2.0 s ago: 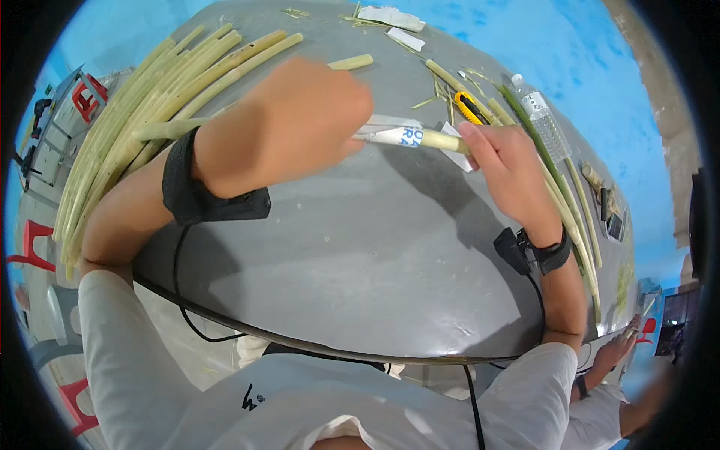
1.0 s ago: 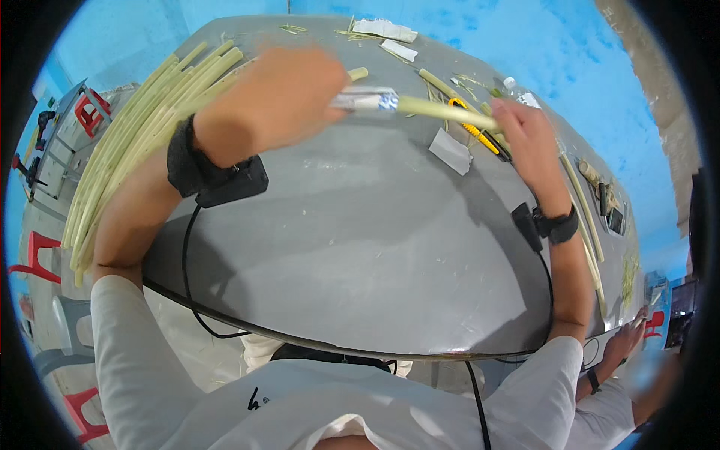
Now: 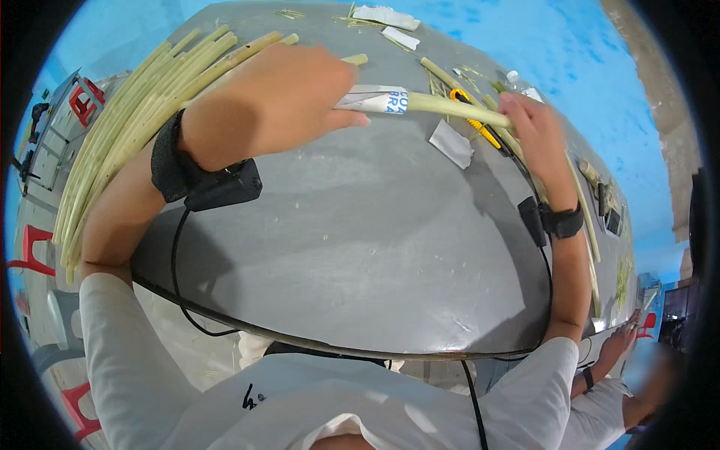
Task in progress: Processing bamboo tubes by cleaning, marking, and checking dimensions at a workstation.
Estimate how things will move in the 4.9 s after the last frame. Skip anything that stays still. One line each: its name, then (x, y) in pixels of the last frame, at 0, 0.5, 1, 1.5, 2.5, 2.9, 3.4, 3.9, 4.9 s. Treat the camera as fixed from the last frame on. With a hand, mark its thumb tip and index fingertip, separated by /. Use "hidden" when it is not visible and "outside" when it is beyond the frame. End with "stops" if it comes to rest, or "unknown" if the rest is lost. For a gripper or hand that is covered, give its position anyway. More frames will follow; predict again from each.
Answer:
pale green bamboo tube: (419, 102) (425, 112) (422, 127) (423, 135) (431, 121) (413, 81) (408, 88) (401, 80) (380, 129)
curled sandpaper with blue lettering: (374, 100) (382, 102) (385, 121) (382, 130) (385, 114) (361, 73) (359, 81) (349, 67) (339, 125)
left hand: (348, 116)/(323, 90) (368, 113)/(342, 89) (363, 127)/(350, 101) (362, 142)/(349, 109) (344, 123)/(330, 107) (337, 87)/(328, 67) (332, 89)/(330, 69) (317, 82)/(317, 56) (327, 146)/(303, 126)
right hand: (504, 98)/(505, 112) (484, 110)/(482, 118) (459, 122)/(460, 131) (454, 127)/(465, 129) (486, 108)/(497, 142) (518, 90)/(524, 125) (504, 95)/(513, 128) (504, 99)/(517, 140) (462, 166)/(480, 160)

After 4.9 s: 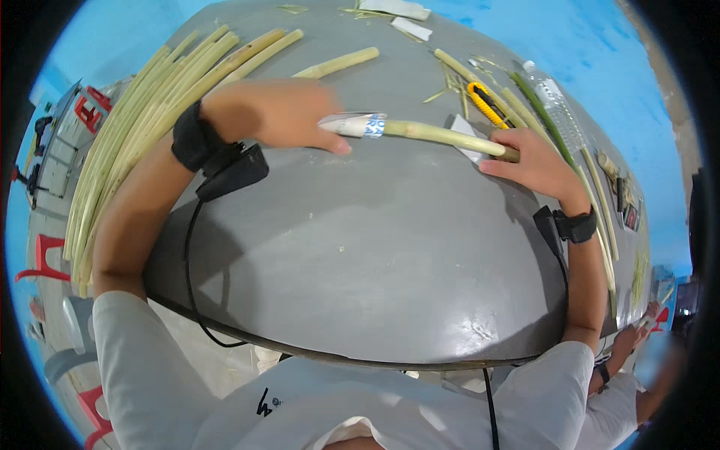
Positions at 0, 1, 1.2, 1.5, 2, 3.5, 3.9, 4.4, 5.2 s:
pale green bamboo tube: (398, 128) (399, 124) (397, 125) (397, 125) (399, 125) (410, 98) (437, 107) (436, 119) (415, 66)
curled sandpaper with blue lettering: (354, 125) (356, 121) (353, 123) (352, 121) (354, 119) (360, 95) (386, 96) (386, 109) (361, 58)
left hand: (343, 149)/(316, 127) (345, 145)/(323, 118) (342, 146)/(318, 122) (344, 145)/(321, 119) (345, 145)/(323, 118) (351, 115)/(331, 95) (364, 110)/(359, 79) (356, 117)/(348, 92) (335, 76)/(338, 56)
right hand: (484, 166)/(502, 159) (484, 163)/(502, 158) (482, 164)/(501, 160) (482, 164)/(499, 158) (481, 162)/(504, 157) (496, 140)/(506, 134) (493, 125)/(498, 125) (503, 119)/(507, 144) (552, 94)/(549, 116)

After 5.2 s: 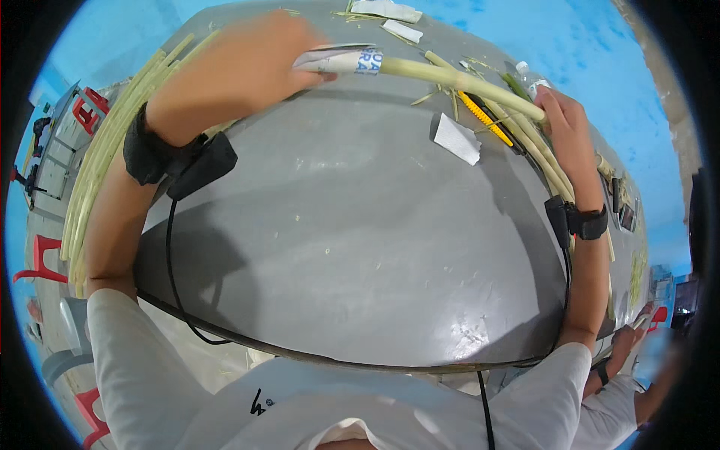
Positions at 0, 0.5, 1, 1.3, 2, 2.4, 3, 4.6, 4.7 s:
pale green bamboo tube: (396, 66) (403, 76) (421, 95) (416, 117) (402, 90) (407, 104) (411, 96) (417, 100) (419, 107)
curled sandpaper with blue lettering: (341, 61) (346, 73) (367, 93) (363, 112) (350, 87) (355, 99) (358, 96) (364, 99) (368, 102)
left hand: (315, 80)/(318, 60) (326, 85)/(328, 62) (336, 110)/(337, 93) (337, 124)/(334, 109) (325, 98)/(322, 77) (326, 110)/(321, 98) (334, 111)/(320, 95) (353, 107)/(324, 91) (352, 113)/(326, 95)
right hand: (538, 90)/(536, 113) (529, 90)/(530, 114) (515, 92)/(519, 117) (483, 113)/(496, 136) (516, 95)/(522, 117) (494, 104)/(501, 119) (513, 94)/(524, 129) (520, 101)/(523, 124) (511, 106)/(514, 128)

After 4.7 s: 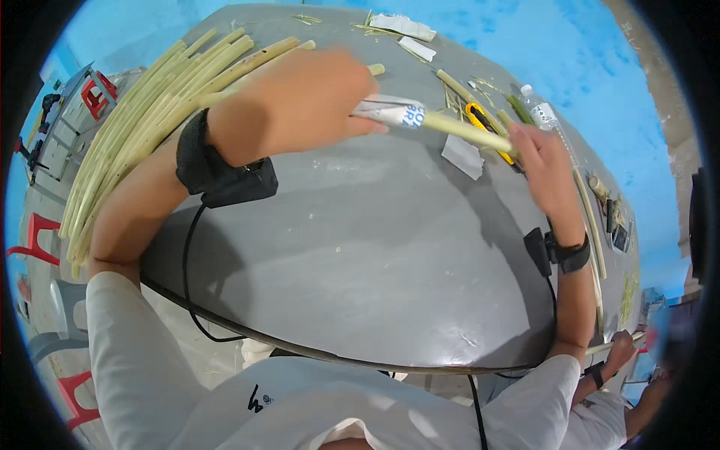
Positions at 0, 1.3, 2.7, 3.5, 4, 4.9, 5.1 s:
pale green bamboo tube: (436, 120) (433, 73) (441, 88) (415, 78) (423, 84) (437, 101) (443, 107)
curled sandpaper with blue lettering: (390, 111) (387, 62) (394, 74) (368, 62) (376, 67) (392, 85) (397, 97)
left hand: (375, 119)/(351, 100) (365, 74)/(358, 55) (359, 79)/(356, 54) (353, 76)/(344, 53) (363, 79)/(347, 58) (372, 100)/(363, 69) (367, 109)/(360, 80)
right hand: (521, 127)/(521, 148) (532, 95)/(531, 109) (509, 97)/(513, 123) (509, 101)/(521, 128) (502, 97)/(514, 134) (488, 102)/(493, 124) (477, 103)/(487, 128)

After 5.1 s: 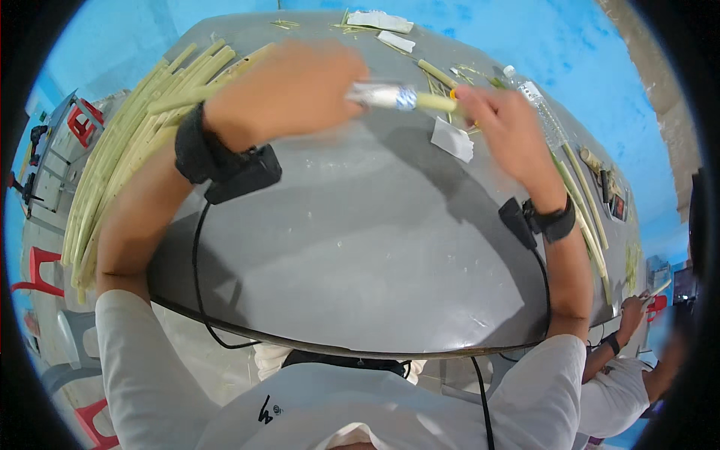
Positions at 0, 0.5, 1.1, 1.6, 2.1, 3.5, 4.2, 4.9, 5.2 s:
pale green bamboo tube: (428, 101) (432, 102) (408, 85) (397, 65) (407, 73) (401, 81) (426, 96) (408, 73) (435, 111)
curled sandpaper with blue lettering: (382, 96) (387, 94) (362, 79) (350, 56) (357, 63) (353, 72) (377, 89) (359, 68) (388, 109)
left hand: (355, 110)/(346, 83) (353, 102)/(351, 78) (343, 92)/(328, 71) (339, 72)/(322, 50) (341, 84)/(322, 58) (340, 91)/(325, 67) (356, 119)/(342, 91) (351, 90)/(336, 64) (369, 128)/(359, 101)
right hand: (460, 94)/(472, 116) (459, 93)/(469, 121) (477, 87)/(491, 115) (502, 77)/(506, 98) (499, 80)/(505, 104) (484, 83)/(489, 105) (475, 87)/(485, 117) (507, 78)/(517, 109) (475, 90)/(491, 122)

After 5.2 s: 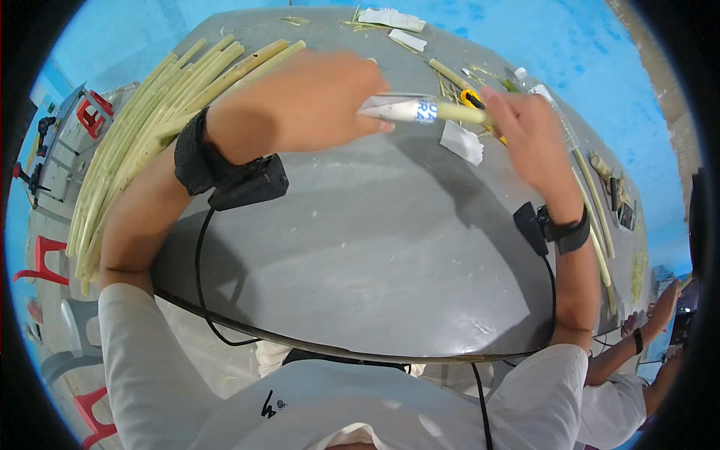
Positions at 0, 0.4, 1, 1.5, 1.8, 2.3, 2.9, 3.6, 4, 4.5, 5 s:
pale green bamboo tube: (448, 111) (440, 112) (435, 112) (438, 100) (439, 98) (425, 103) (439, 96) (434, 93) (434, 87) (438, 108) (435, 108)
curled sandpaper with blue lettering: (399, 108) (392, 100) (388, 102) (389, 92) (390, 86) (377, 88) (385, 87) (386, 81) (384, 76) (388, 96) (386, 101)
left hand: (379, 126)/(369, 99) (368, 114)/(362, 87) (365, 114)/(363, 88) (366, 107)/(359, 83) (367, 100)/(360, 75) (353, 103)/(343, 76) (364, 105)/(349, 77) (356, 95)/(340, 70) (354, 90)/(337, 65) (370, 115)/(353, 82) (379, 125)/(347, 98)
right hand: (489, 92)/(505, 124) (479, 99)/(490, 125) (479, 100)/(485, 116) (492, 90)/(497, 109) (494, 91)/(498, 105) (471, 102)/(476, 119) (492, 88)/(506, 118) (493, 90)/(503, 117) (506, 87)/(509, 108) (488, 97)/(489, 113) (481, 96)/(484, 116)

